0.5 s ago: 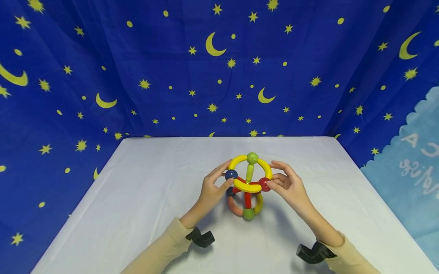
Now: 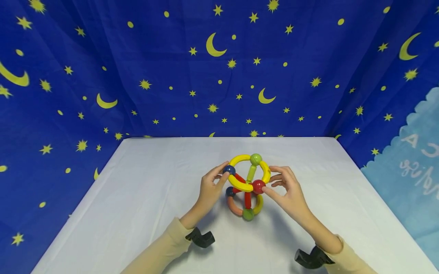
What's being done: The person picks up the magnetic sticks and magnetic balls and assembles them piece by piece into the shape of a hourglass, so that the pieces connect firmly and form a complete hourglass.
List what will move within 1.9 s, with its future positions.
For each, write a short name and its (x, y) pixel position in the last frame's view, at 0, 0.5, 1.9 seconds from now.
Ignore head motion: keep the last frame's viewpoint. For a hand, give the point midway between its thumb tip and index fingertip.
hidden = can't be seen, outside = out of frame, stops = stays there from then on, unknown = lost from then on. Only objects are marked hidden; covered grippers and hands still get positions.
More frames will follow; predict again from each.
right hand: (264, 177) (268, 166) (262, 165)

